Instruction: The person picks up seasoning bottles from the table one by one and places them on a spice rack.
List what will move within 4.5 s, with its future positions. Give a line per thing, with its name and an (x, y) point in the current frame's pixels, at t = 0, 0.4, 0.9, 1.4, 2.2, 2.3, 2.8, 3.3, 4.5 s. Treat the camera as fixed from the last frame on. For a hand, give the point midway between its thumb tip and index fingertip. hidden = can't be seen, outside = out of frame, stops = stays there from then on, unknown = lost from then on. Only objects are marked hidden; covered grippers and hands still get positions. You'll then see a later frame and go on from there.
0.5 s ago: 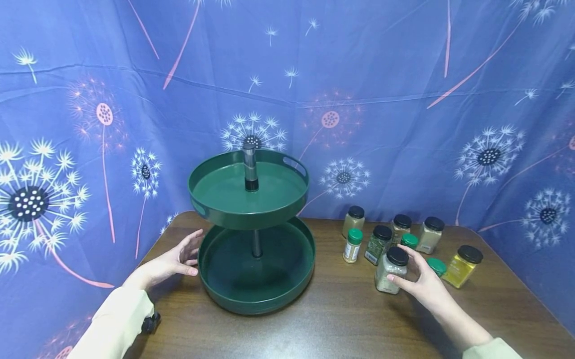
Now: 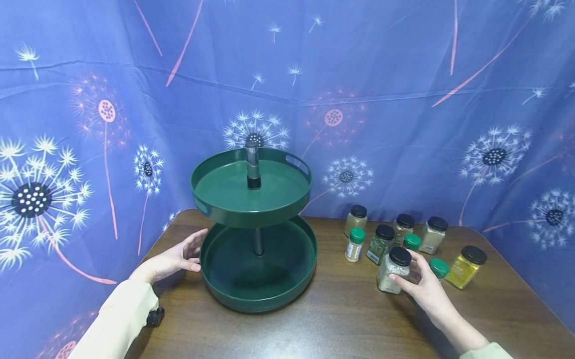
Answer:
black-lidded jar of pale seasoning: (394, 270) (394, 270) (394, 270) (394, 270) (394, 271) (393, 268) (384, 256) (369, 245) (329, 212)
right hand: (404, 264) (404, 264) (404, 264) (405, 264) (404, 264) (404, 262) (394, 250) (379, 237) (335, 205)

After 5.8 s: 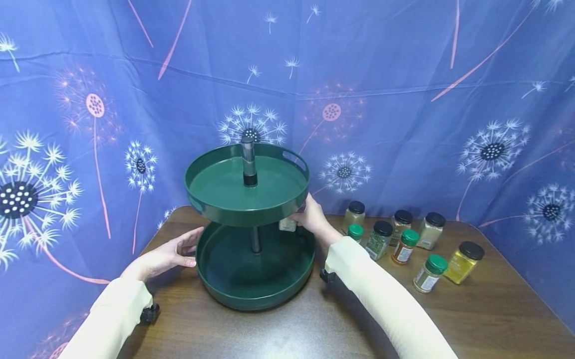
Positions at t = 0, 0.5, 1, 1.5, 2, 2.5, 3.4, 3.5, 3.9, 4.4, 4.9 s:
right hand: (295, 203) (293, 207) (292, 208) (291, 210) (292, 209) (298, 203) (326, 203) (332, 204) (344, 210) (359, 215) (363, 223)

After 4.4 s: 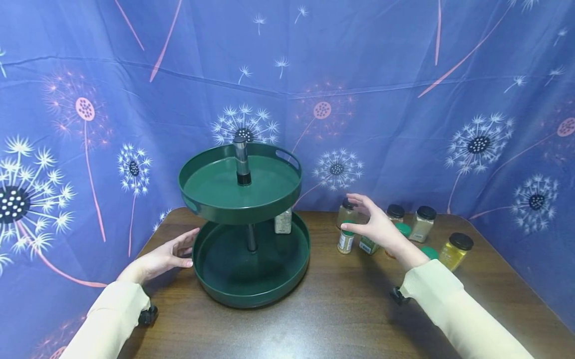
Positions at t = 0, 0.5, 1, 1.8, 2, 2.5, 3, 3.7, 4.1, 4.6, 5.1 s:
small green-capped spice bottle: (346, 239) (346, 239) (346, 239) (346, 235) (346, 235) (346, 235) (345, 236) (337, 228) (329, 221) (319, 217) (304, 218)
right hand: (351, 210) (356, 219) (355, 226) (354, 231) (354, 231) (353, 230) (353, 230) (344, 222) (335, 214) (324, 209) (310, 209)

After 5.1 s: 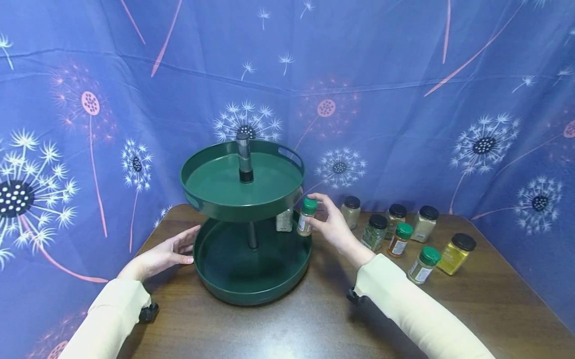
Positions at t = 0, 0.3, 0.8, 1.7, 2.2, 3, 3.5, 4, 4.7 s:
small green-capped spice bottle: (306, 217) (299, 221) (295, 227) stops
right hand: (312, 208) (305, 212) (301, 218) (300, 225) (301, 225) (304, 222) (316, 215) (340, 210) (374, 205)

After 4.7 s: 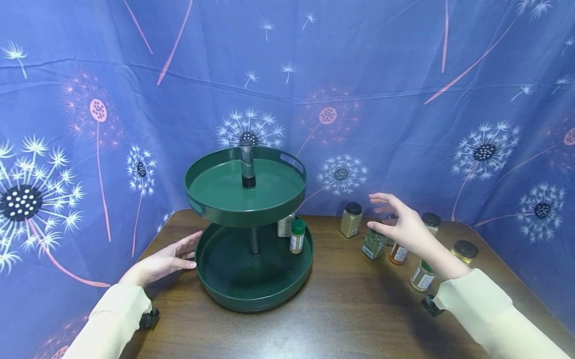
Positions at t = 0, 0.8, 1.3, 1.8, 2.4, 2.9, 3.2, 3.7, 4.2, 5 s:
green-capped bottle of yellowish spice: (423, 276) (423, 276) (423, 276) (423, 276) (423, 276) (421, 272) (422, 273) (423, 272) (421, 271) (413, 266)
right hand: (376, 211) (413, 224) (438, 237) (445, 247) (438, 258) (433, 261) (431, 264) (433, 267) (432, 268) (424, 261)

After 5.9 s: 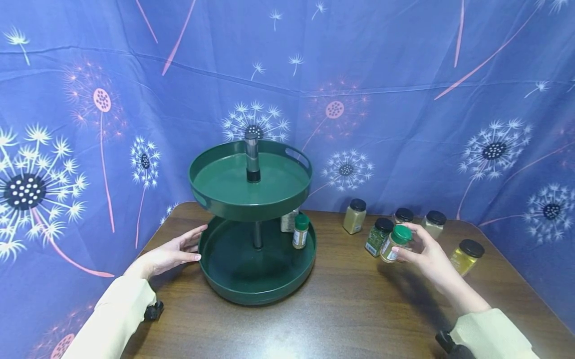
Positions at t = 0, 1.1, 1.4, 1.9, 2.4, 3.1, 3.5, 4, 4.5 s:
green-capped bottle of yellowish spice: (396, 243) (358, 230) (348, 227) (330, 230) (314, 236) (305, 242) (305, 245) stops
right hand: (403, 239) (364, 224) (354, 223) (334, 226) (319, 231) (308, 237) (307, 241) (307, 246) (308, 247)

